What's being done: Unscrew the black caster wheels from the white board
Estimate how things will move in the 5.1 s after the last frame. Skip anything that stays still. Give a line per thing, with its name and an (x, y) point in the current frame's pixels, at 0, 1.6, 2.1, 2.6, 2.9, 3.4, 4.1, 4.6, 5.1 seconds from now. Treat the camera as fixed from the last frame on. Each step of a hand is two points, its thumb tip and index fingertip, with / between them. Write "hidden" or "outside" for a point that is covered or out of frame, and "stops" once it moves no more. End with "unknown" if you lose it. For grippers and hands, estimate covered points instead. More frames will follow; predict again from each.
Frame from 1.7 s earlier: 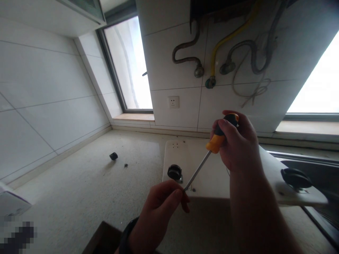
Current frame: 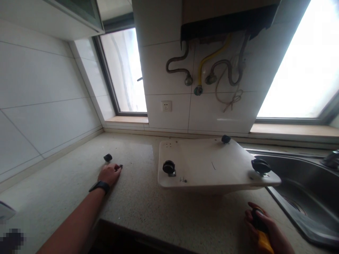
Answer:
orange and black screwdriver: (263, 236) (261, 234) (262, 236) (262, 237) (262, 238) (264, 243) (265, 249) (264, 247) (258, 242)
black caster wheel: (169, 168) (169, 168) (169, 168) (169, 168) (169, 168) (169, 168) (167, 168) (128, 166) (87, 174)
left hand: (121, 168)/(119, 169) (122, 175)/(120, 167) (123, 175)/(122, 168) (122, 173)/(122, 167) (122, 173)/(122, 167) (129, 174)/(131, 171) (172, 174)/(171, 163) (130, 170)/(129, 162) (94, 171)/(86, 171)

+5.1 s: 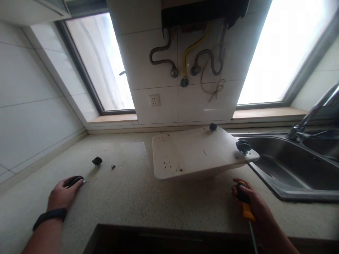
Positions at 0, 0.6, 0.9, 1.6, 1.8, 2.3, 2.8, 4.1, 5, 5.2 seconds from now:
black caster wheel: (75, 181) (87, 170) (89, 169) (92, 165) (92, 164) (93, 165) (94, 163) stops
left hand: (83, 177)/(74, 179) (89, 167)/(83, 167) (91, 170)/(86, 166) (96, 166)/(88, 165) (97, 165)/(88, 164) (102, 165)/(89, 162) (102, 163)/(89, 161) (105, 161)/(87, 160) unknown

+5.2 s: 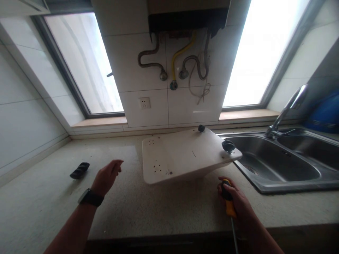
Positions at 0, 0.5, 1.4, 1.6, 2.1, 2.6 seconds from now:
orange and black screwdriver: (230, 207) (231, 208) (233, 211) (233, 211) (244, 209) (239, 208)
white board: (189, 155) (189, 155) (189, 155) (189, 155) (181, 158) (171, 163)
left hand: (120, 166)/(122, 165) (139, 167)/(136, 162) (166, 179)/(164, 178) (164, 179)/(163, 179) (145, 174)/(146, 180) (129, 162)/(130, 167)
right hand: (223, 183)/(220, 179) (224, 184)/(220, 179) (226, 186)/(222, 180) (226, 186)/(222, 181) (244, 186)/(240, 183) (234, 184)/(230, 180)

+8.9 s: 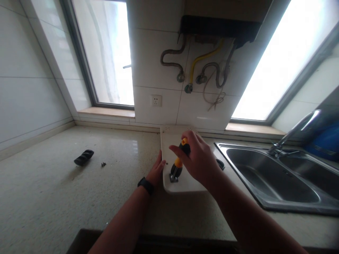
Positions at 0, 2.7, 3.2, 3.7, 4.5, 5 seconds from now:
orange and black screwdriver: (180, 159) (176, 183) (175, 185) (176, 178) (177, 182) (179, 176)
right hand: (171, 147)/(180, 141) (171, 194)/(169, 178) (180, 188)/(166, 172) (171, 181)/(167, 162) (180, 184)/(170, 166) (176, 182)/(171, 155)

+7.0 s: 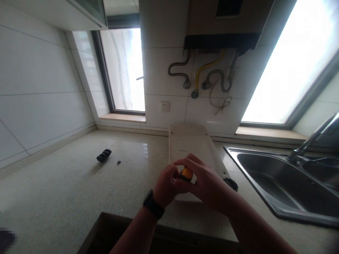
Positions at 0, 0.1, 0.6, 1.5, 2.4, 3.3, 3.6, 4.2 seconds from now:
orange and black screwdriver: (186, 176) (188, 175) (185, 175) (185, 174) (185, 172) (187, 171) (184, 169) (188, 172)
left hand: (190, 184)/(180, 179) (191, 185)/(179, 180) (185, 184)/(185, 178) (186, 185)/(185, 177) (186, 183)/(178, 176) (184, 182)/(182, 177) (180, 184)/(182, 181) (184, 185)/(177, 184)
right hand: (176, 183)/(173, 166) (178, 183)/(177, 163) (190, 186)/(174, 168) (183, 181)/(174, 163) (179, 176)/(175, 159) (180, 174)/(183, 156) (186, 176)/(183, 156) (182, 178)/(186, 158)

